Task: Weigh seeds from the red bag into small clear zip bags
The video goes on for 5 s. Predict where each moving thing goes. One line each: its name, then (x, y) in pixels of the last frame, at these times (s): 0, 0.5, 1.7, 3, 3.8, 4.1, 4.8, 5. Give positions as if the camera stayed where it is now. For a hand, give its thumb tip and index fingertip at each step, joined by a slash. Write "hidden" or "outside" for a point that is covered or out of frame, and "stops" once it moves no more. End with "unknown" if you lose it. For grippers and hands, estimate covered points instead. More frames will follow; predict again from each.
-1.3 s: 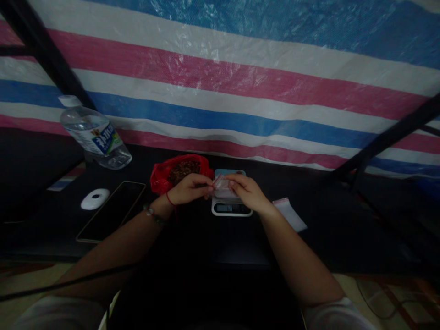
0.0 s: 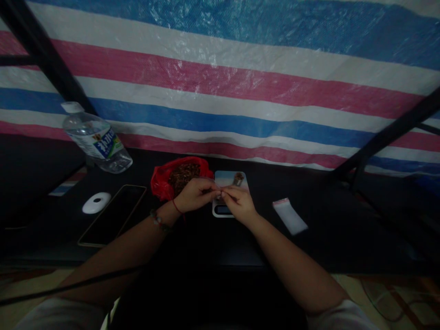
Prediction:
small clear measuring cup: (238, 180) (238, 180) (240, 181) (192, 171) (191, 171) (190, 174) (215, 166) (232, 168)
small clear zip bag: (219, 195) (221, 190) (213, 190) (170, 160) (172, 160) stops
left hand: (221, 194)/(219, 198) (216, 195)/(213, 201) (218, 200)/(220, 182) (179, 160)/(169, 147) (180, 160)/(172, 148) (180, 160)/(172, 148) (181, 161)/(174, 149) (183, 162)/(175, 149)
right hand: (222, 194)/(216, 196) (230, 193)/(226, 196) (235, 181)/(236, 179) (190, 178)/(185, 168) (189, 178)/(185, 167) (188, 178)/(186, 168) (211, 170)/(213, 158) (226, 174)/(228, 163)

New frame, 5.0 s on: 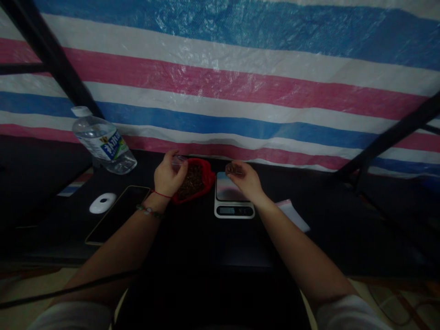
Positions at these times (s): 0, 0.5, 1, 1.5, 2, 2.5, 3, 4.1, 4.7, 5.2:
small clear measuring cup: (234, 170) (242, 182) (239, 183) (239, 183) (239, 183) (239, 183) hidden (243, 183) (230, 189) (236, 182)
small clear zip bag: (178, 163) (201, 178) (210, 185) (227, 198) (226, 187) (228, 185) (226, 185) (215, 186) (220, 193) (206, 181)
left hand: (186, 163)/(179, 151) (210, 185)/(207, 166) (218, 194)/(216, 174) (230, 205)/(235, 188) (218, 191)/(216, 165) (217, 182)/(215, 169) (214, 182)/(213, 168) (222, 194)/(219, 176) (230, 204)/(227, 184) (213, 185)/(212, 171)
right hand: (228, 175)/(230, 164) (238, 186)/(239, 176) (251, 185)/(246, 181) (228, 200)/(223, 194) (236, 194)/(232, 183) (242, 189)/(233, 183) (233, 195)/(232, 180) (238, 187)/(239, 175) (231, 195)/(230, 183) (232, 190)/(230, 174)

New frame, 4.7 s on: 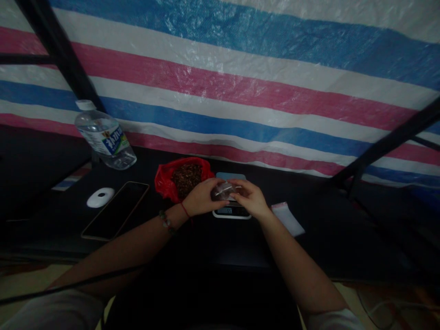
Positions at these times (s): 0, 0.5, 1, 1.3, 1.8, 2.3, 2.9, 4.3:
small clear measuring cup: (229, 189) (236, 182) (192, 170) (190, 170) (192, 172) (192, 165) (201, 174) (236, 179)
small clear zip bag: (219, 192) (206, 180) (179, 170) (179, 173) (181, 172) (172, 160) (180, 176) (187, 172)
left hand: (228, 203)/(226, 184) (213, 184)/(212, 171) (182, 176)/(178, 169) (181, 181)/(180, 173) (186, 177)/(181, 173) (181, 163)/(175, 158) (183, 182)/(190, 171) (197, 174)/(194, 157)
right hand: (230, 195)/(230, 183) (230, 190)/(229, 174) (196, 170)/(191, 169) (194, 168)/(191, 170) (192, 177)/(190, 178) (191, 174)/(185, 163) (203, 180)/(195, 175) (232, 184)/(234, 174)

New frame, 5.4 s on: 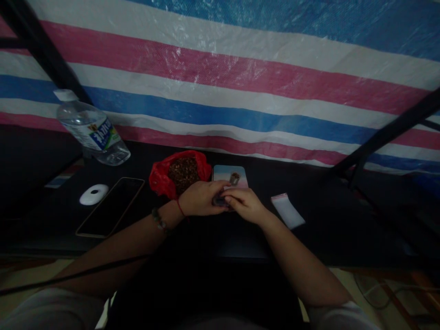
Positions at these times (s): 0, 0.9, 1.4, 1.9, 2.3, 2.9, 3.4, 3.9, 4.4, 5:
small clear zip bag: (221, 199) (225, 189) (222, 203) (208, 180) (204, 184) (215, 188) (204, 187) (201, 192) (207, 207) (226, 185)
left hand: (227, 208)/(230, 187) (218, 189)/(220, 174) (229, 220)/(233, 189) (217, 183)/(215, 173) (214, 180)/(212, 170) (226, 198)/(225, 182) (210, 180)/(212, 169) (202, 179)/(212, 169) (214, 201)/(230, 198) (224, 191)/(225, 191)
right hand: (226, 199)/(223, 203) (235, 195)/(229, 185) (224, 208)/(222, 203) (240, 172)/(243, 159) (234, 182)/(233, 171) (223, 190)/(224, 170) (235, 179)/(238, 164) (235, 181)/(235, 165) (218, 205)/(218, 205) (232, 180)/(233, 180)

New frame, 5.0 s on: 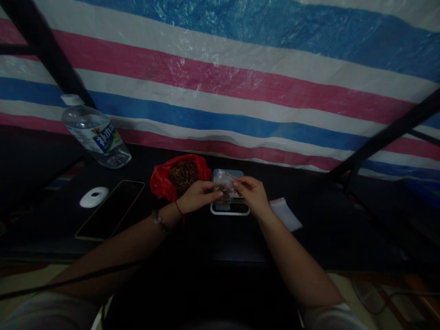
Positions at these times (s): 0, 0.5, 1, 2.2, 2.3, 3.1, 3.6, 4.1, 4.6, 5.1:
small clear zip bag: (226, 189) (224, 192) (225, 191) (225, 194) (225, 193) (276, 175) (274, 183) stops
small clear zip bag: hidden hidden hidden hidden hidden hidden (279, 210) (284, 214) (285, 213) (250, 224)
left hand: (224, 195)/(225, 195) (219, 185)/(216, 184) (218, 184)/(216, 185) (218, 188)/(215, 189) (217, 186)/(214, 188) (206, 176)/(206, 178) (204, 176)/(204, 177) (207, 179)/(207, 180) (210, 183)/(210, 185) (219, 204)/(220, 207)
right hand: (232, 184)/(233, 185) (230, 187)/(232, 186) (231, 187)/(232, 187) (233, 187)/(233, 188) (234, 186)/(235, 187) (278, 167)/(278, 167) (274, 214)/(278, 208) (282, 204)/(284, 205) (291, 212)/(291, 202) (244, 208)/(237, 192)

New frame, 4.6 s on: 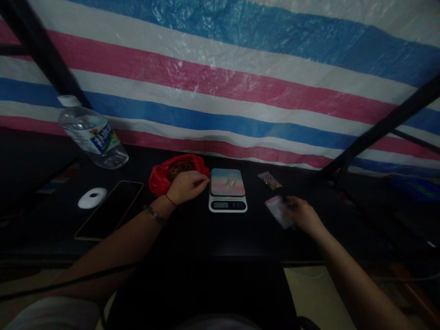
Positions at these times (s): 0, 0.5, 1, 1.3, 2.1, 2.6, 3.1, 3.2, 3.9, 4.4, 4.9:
small clear measuring cup: (231, 182) (231, 182) (231, 182) (231, 182) (231, 182) (231, 182) (231, 182) (231, 182) (231, 182) (215, 178) (193, 182)
small clear zip bag: (280, 210) (247, 219) (219, 172) (207, 180) (212, 186) (212, 193) (212, 196) (212, 197) (180, 169) (177, 176) (178, 179)
left hand: (208, 182)/(208, 184) (218, 201)/(219, 204) (208, 175)/(207, 181) (214, 185)/(211, 189) (210, 187)/(207, 194) (217, 203)/(221, 179) (217, 202)/(221, 184) (218, 206)/(223, 184) (184, 173)/(187, 163) (180, 185)/(180, 181) (182, 185)/(180, 182)
right hand: (286, 209)/(286, 199) (241, 204)/(235, 189) (213, 184)/(212, 177) (211, 189)/(208, 186) (220, 189)/(213, 190) (211, 197)/(207, 190) (211, 195)/(207, 198) (212, 196)/(208, 198) (232, 177)/(237, 164) (212, 182)/(209, 167) (195, 187)/(189, 187)

